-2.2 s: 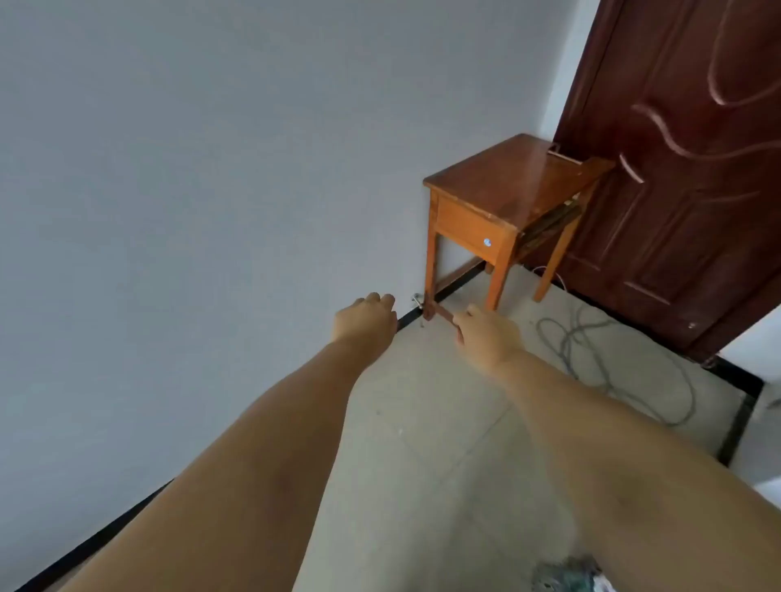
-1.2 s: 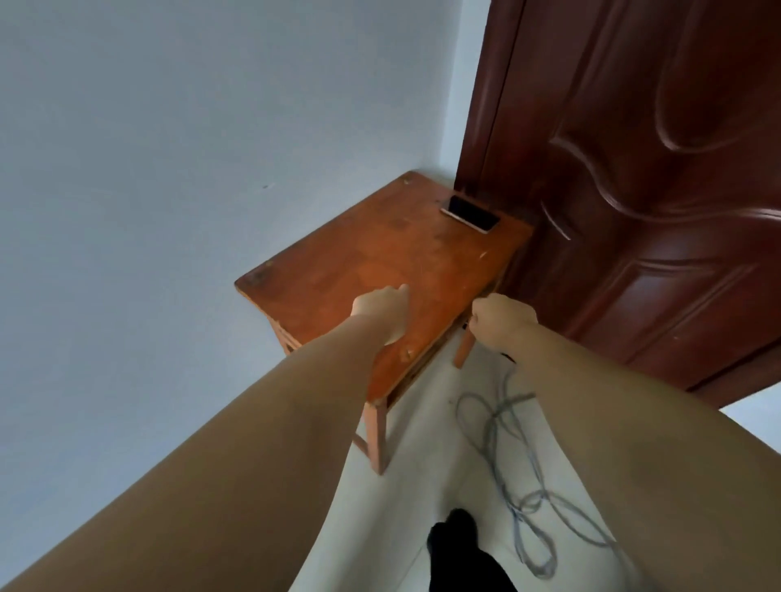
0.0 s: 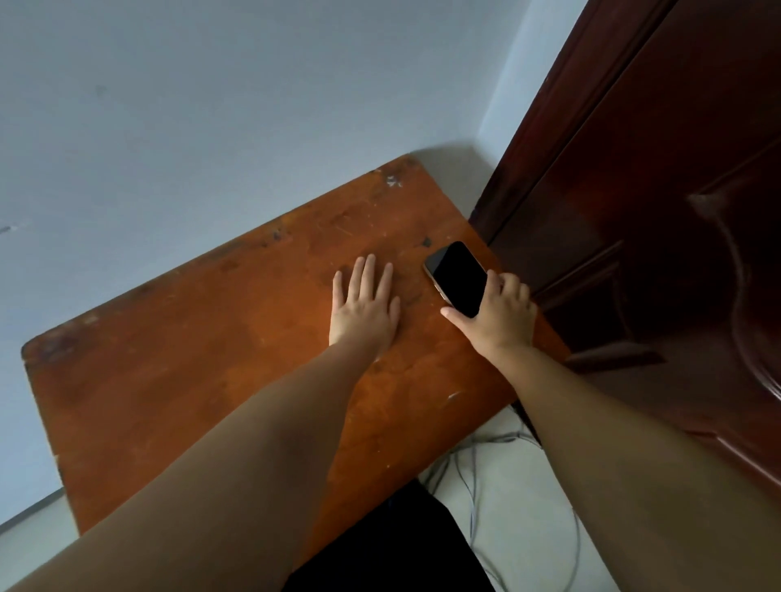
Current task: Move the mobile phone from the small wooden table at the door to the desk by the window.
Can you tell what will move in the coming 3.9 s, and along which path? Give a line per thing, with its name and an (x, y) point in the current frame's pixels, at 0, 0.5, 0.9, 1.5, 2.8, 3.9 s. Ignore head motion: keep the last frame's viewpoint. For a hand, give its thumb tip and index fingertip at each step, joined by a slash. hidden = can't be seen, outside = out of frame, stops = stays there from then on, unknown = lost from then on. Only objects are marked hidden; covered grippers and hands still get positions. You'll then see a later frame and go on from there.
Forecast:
black smartphone: (460, 278) (441, 246) (243, 318) outside hidden hidden
left hand: (397, 295)/(386, 261) (375, 271)/(359, 244) (186, 379)/(156, 351) outside unknown
right hand: (444, 306)/(495, 270) (433, 279)/(474, 238) (263, 351)/(279, 279) outside unknown

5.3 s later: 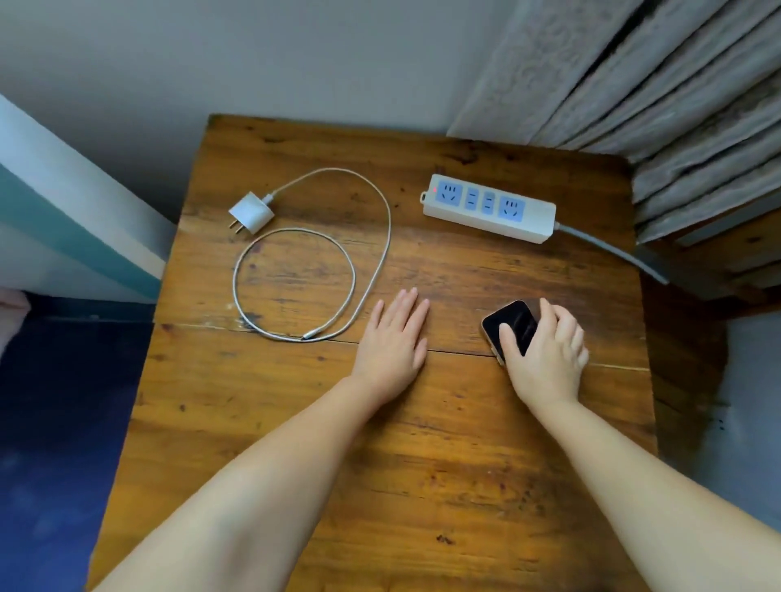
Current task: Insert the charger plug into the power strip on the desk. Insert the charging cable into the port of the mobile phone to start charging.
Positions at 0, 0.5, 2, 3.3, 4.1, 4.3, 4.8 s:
black smartphone: (514, 332) hidden (531, 363) (531, 363) (516, 357) (467, 346) (340, 271)
white charger plug: (250, 214) (250, 213) (501, 193) stops
white charging cable: (320, 269) (324, 276) (421, 291) (463, 283) (519, 278) (510, 262) (503, 289)
left hand: (425, 336)/(424, 296) (315, 330)/(304, 330) (402, 288)/(412, 292) (466, 298)/(475, 305) (506, 367)/(513, 355) (462, 349)/(461, 334) (335, 282)/(334, 265)
right hand: (506, 322)/(544, 300) (286, 227)/(270, 193) (506, 203)/(511, 187) (472, 300)/(464, 302) (543, 335)/(539, 356) (508, 320)/(505, 343) (395, 317)/(377, 333)

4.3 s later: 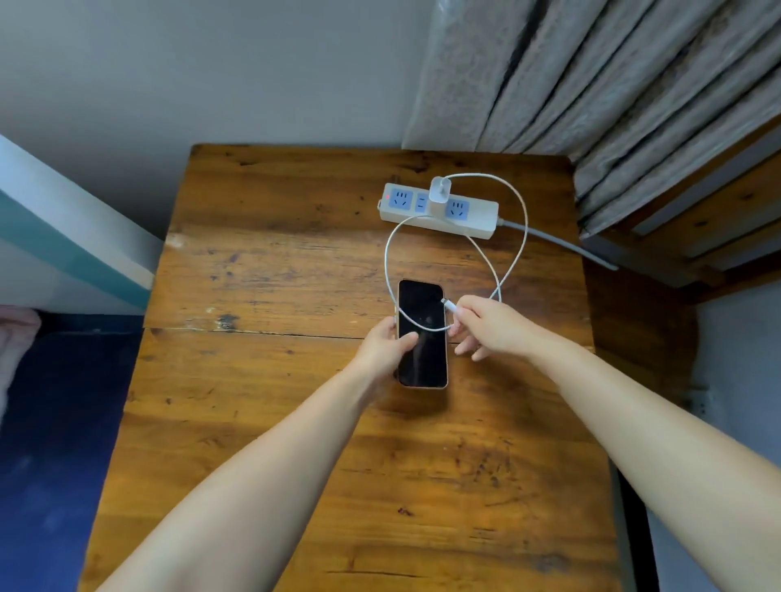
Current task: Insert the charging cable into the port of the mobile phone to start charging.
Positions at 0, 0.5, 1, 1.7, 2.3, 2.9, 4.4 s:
black smartphone: (422, 334) (301, 271) (299, 271) (295, 268) (275, 290) (265, 293) (239, 321)
white charging cable: (458, 256) (447, 278) (441, 285) (424, 324) (408, 324) (407, 328) (376, 324)
left hand: (414, 336)/(416, 324) (295, 280)/(296, 267) (292, 280)/(291, 266) (245, 262)/(289, 250) (204, 281)/(256, 272) (198, 288)/(255, 278) (165, 262)/(202, 278)
right hand: (453, 307)/(451, 328) (344, 307)/(332, 322) (344, 314)/(329, 334) (344, 279)/(324, 288) (311, 305)/(294, 310) (301, 304)/(286, 306) (275, 318)/(260, 309)

